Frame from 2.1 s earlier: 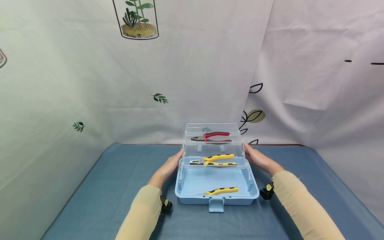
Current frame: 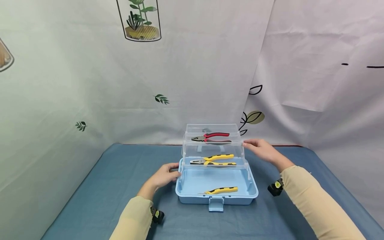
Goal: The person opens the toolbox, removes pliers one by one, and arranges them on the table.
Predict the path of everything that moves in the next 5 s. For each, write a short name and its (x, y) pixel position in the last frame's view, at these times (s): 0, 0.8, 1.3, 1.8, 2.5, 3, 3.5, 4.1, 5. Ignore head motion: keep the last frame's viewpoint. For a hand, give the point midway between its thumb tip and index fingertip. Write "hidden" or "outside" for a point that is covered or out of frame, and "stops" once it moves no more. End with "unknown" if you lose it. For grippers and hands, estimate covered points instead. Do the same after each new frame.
right hand: (242, 144) (237, 143) (229, 143) (222, 144) (218, 144) (218, 145) (218, 144) (218, 140) (218, 139)

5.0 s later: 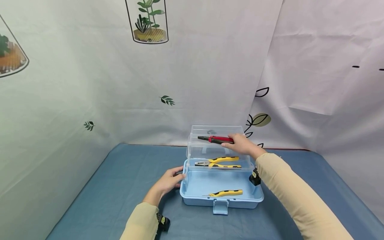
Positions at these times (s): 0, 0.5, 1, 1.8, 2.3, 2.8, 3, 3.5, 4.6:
red and black pliers: (217, 139) (217, 140) (218, 141) (224, 134) (228, 137) (232, 140) (235, 141) (239, 145) (250, 150)
right hand: (223, 141) (221, 144) (221, 143) (228, 137) (232, 141) (238, 144) (240, 146) (244, 149) (255, 155)

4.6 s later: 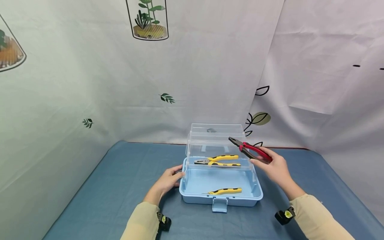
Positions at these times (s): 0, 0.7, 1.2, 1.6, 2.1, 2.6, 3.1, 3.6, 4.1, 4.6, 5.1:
red and black pliers: (250, 149) (257, 152) (263, 155) (267, 157) (270, 159) (272, 162) (275, 166) (277, 169) (278, 171) stops
right hand: (254, 154) (262, 158) (268, 161) (273, 163) (276, 165) (278, 169) (281, 173) (282, 176) (284, 178) stops

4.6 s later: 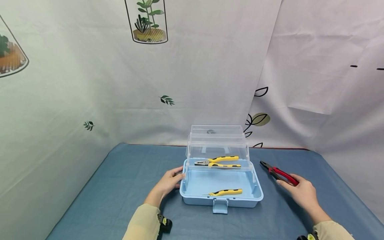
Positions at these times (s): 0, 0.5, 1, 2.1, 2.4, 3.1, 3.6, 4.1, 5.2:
red and black pliers: (279, 173) (279, 174) (278, 175) (277, 177) (276, 177) (275, 178) stops
right hand: (286, 180) (285, 180) (285, 181) (283, 185) (281, 187) (280, 190) (279, 191) (279, 194) (278, 196)

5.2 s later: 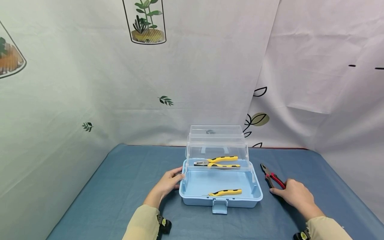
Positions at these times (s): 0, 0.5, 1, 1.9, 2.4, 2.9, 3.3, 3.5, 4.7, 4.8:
red and black pliers: (272, 179) (273, 179) (272, 179) (272, 179) (272, 179) (275, 198) stops
right hand: (278, 196) (277, 195) (275, 195) (275, 190) (274, 185) (271, 182) (269, 181) (267, 180) (260, 175) (259, 174)

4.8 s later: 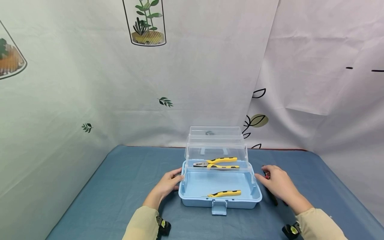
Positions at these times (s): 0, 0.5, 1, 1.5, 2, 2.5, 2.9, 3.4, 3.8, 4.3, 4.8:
right hand: (258, 175) (253, 173) (251, 172) (248, 171) (246, 169) (242, 168) (240, 168) (234, 169) (231, 166) (229, 165) (227, 165)

